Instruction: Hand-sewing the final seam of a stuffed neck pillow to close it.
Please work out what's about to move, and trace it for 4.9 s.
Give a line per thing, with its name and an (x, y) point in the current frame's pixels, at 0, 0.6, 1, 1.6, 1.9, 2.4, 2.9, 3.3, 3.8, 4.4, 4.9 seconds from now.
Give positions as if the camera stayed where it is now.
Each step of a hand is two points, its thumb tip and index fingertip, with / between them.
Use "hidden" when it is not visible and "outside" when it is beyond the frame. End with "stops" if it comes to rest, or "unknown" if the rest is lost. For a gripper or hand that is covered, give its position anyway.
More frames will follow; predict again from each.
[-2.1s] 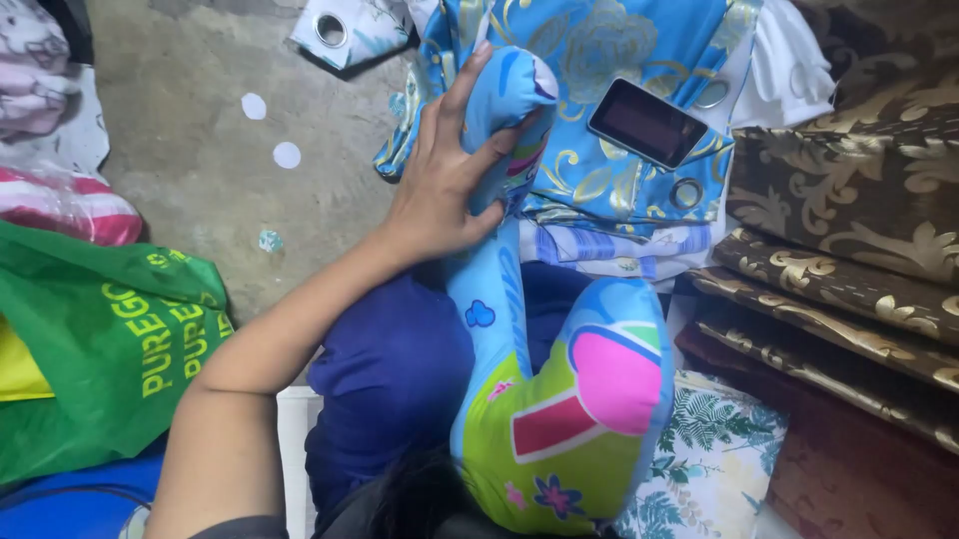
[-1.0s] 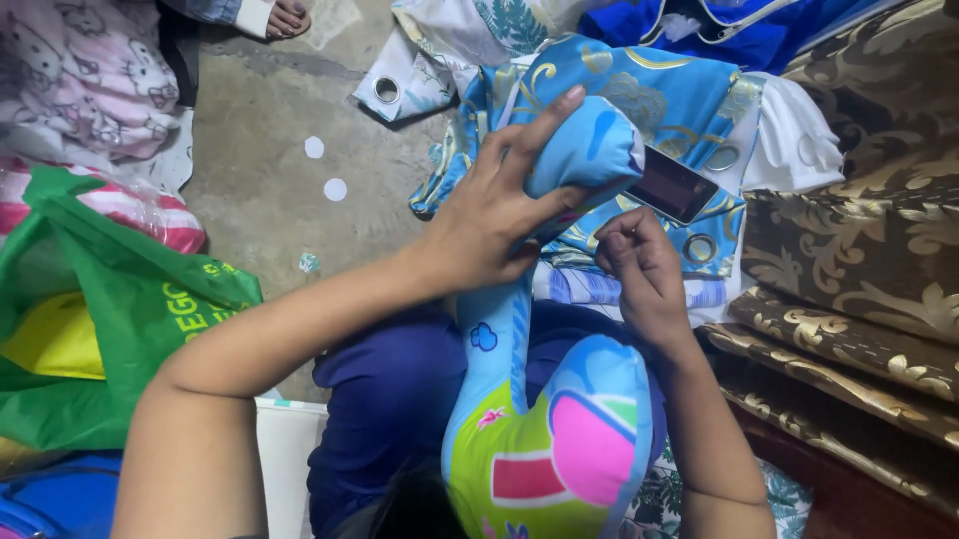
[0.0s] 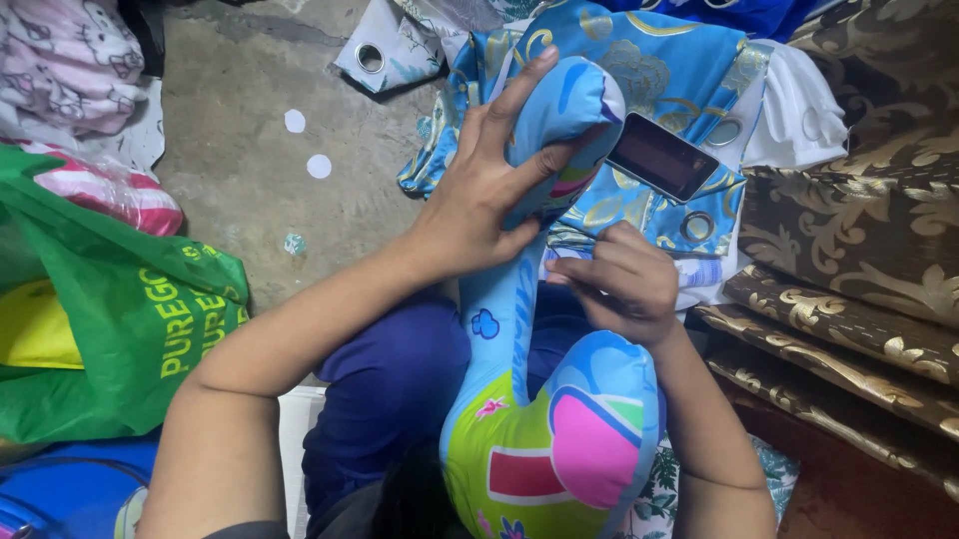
left hand: (533, 213)/(585, 153) (535, 212)/(590, 149) (528, 215)/(588, 157) (531, 221)/(588, 164) (557, 188)/(596, 147) (550, 173)/(585, 123) (540, 216)/(584, 123) (548, 209)/(595, 135) (550, 218)/(605, 146) (572, 188)/(598, 143) (550, 193)/(590, 134)
right hand: (558, 276)/(553, 262) (543, 255)/(572, 243) (554, 271)/(550, 263) (548, 275)/(553, 270) (535, 276)/(539, 274) (520, 285)/(528, 285) (536, 296)/(542, 296) (529, 299)/(533, 297) (522, 295)/(526, 294) (522, 304)/(526, 304) (529, 303)/(530, 301)

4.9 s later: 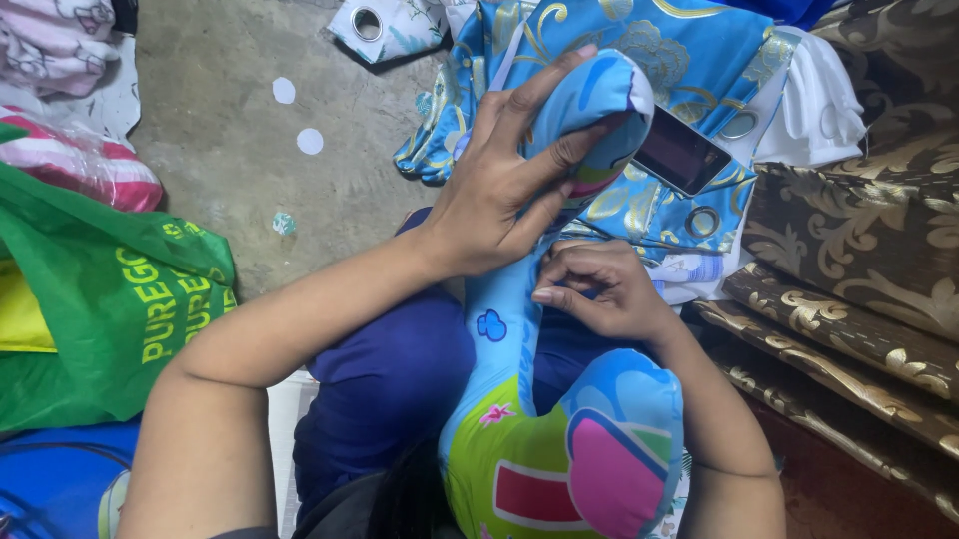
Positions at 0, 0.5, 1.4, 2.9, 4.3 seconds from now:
blue patterned neck pillow: (505, 305) (502, 305) (495, 295) (484, 298) (507, 302)
left hand: (568, 185)/(619, 124) (594, 207)/(615, 164) (570, 156)/(603, 121) (552, 159)/(574, 122) (531, 238)/(598, 197)
right hand: (540, 299)/(541, 297) (541, 290)/(538, 287) (605, 240)/(624, 239) (544, 289)/(554, 295) (587, 259)/(592, 264)

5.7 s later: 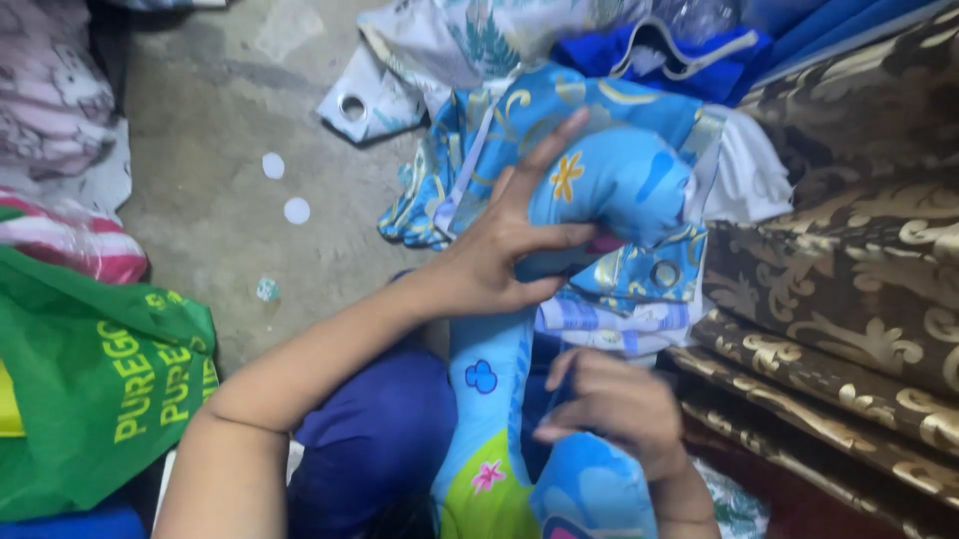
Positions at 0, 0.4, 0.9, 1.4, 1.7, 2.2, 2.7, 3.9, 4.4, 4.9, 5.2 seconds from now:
blue patterned neck pillow: (494, 347) (488, 340) (495, 323) (505, 318) (506, 318) (504, 320) (503, 317) (498, 323) stops
sewing needle with thread: hidden (528, 364) (705, 318) (665, 251) (589, 271) (574, 276) (572, 282) (579, 301) (611, 336) (711, 327) (701, 322)
left hand: (558, 282)/(601, 238) (541, 292)/(592, 246) (555, 270)/(597, 218) (543, 274)/(595, 210) (544, 273)/(601, 216) (568, 265)/(604, 217) (553, 266)/(602, 219) (547, 268)/(607, 228) (552, 274)/(609, 232) (546, 277)/(609, 235) (547, 279)/(611, 242)
right hand: (538, 440)/(547, 438) (495, 453)/(507, 456) (703, 362)/(750, 300) (735, 270)/(723, 256) (596, 258)/(605, 260) (566, 282)/(585, 273) (564, 298)/(585, 293) (590, 313)/(607, 301) (639, 369)/(636, 338) (742, 351)/(744, 326) (808, 403)/(796, 411)

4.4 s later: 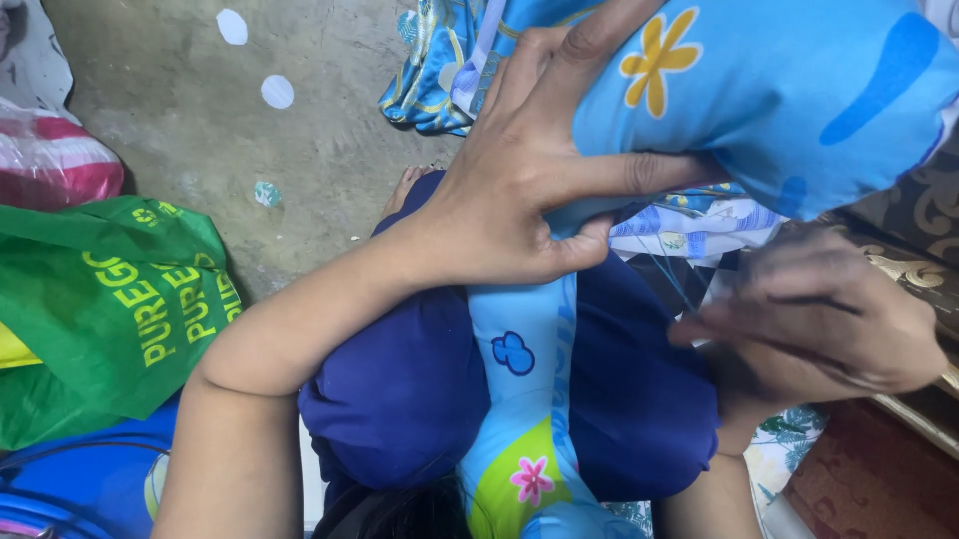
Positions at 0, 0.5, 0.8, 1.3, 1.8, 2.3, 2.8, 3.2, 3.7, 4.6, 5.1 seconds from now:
sewing needle with thread: (682, 307) (821, 268) (810, 269) (788, 270) hidden hidden hidden hidden hidden (631, 216) (624, 218)
left hand: (604, 230)/(702, 171) (595, 235)/(702, 177) (597, 235)/(702, 186) (604, 241)/(697, 186) (599, 240)/(694, 185) (598, 247)/(697, 185) (595, 248)/(700, 186) (597, 248)/(703, 186) (603, 247)/(705, 187) (583, 233)/(697, 154) (577, 223)/(702, 150)
right hand: (717, 351)/(720, 317) (862, 304)/(872, 268) (923, 343)/(904, 352) (806, 279)/(828, 285) (669, 238)/(717, 212) (631, 220)/(668, 231) (633, 212)/(662, 215) (634, 213)/(662, 219) (629, 212)/(659, 210) (633, 192)/(687, 206) (628, 192)/(674, 201)

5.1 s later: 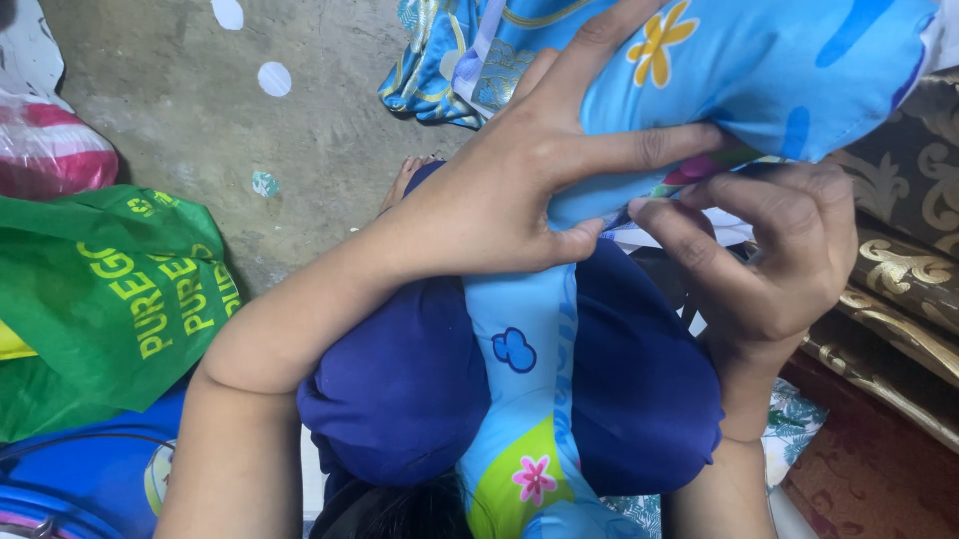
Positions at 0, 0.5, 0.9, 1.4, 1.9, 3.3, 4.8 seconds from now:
sewing needle with thread: (629, 213) (622, 214) (625, 217) (625, 214) (624, 217) (652, 197) (637, 208)
left hand: (581, 218)/(712, 142) (583, 222)/(706, 146) (592, 230)/(695, 144) (592, 228)/(699, 134) (601, 213)/(696, 151) (605, 206)/(712, 130) (613, 204)/(712, 132)
right hand: (634, 185)/(681, 195) (627, 194)/(663, 195) (639, 198)/(655, 193) (650, 193)/(647, 189) (644, 208)/(648, 197) (663, 215)/(728, 196) (648, 216)/(687, 213)

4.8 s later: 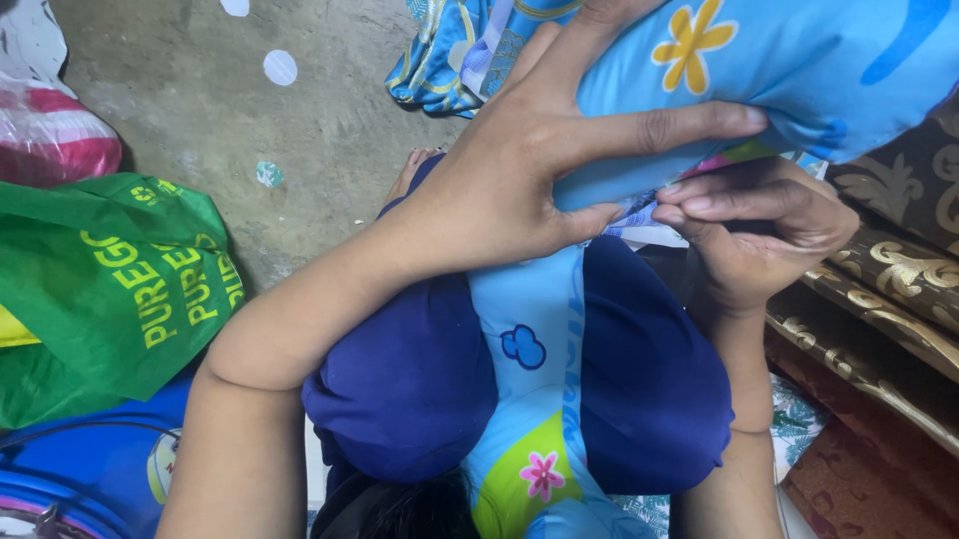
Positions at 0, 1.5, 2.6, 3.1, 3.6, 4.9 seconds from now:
sewing needle with thread: (649, 202) (619, 209) (622, 207) (645, 201) (672, 195) hidden
left hand: (625, 198)/(735, 124) (626, 206)/(732, 155) (606, 206)/(723, 139) (595, 216)/(726, 141) (667, 193)/(729, 125) (643, 158)/(647, 109)
right hand: (660, 211)/(701, 209) (641, 200)/(696, 122) (644, 215)/(684, 171) (686, 226)/(759, 246) (638, 318)/(653, 340) (637, 274)/(632, 280)

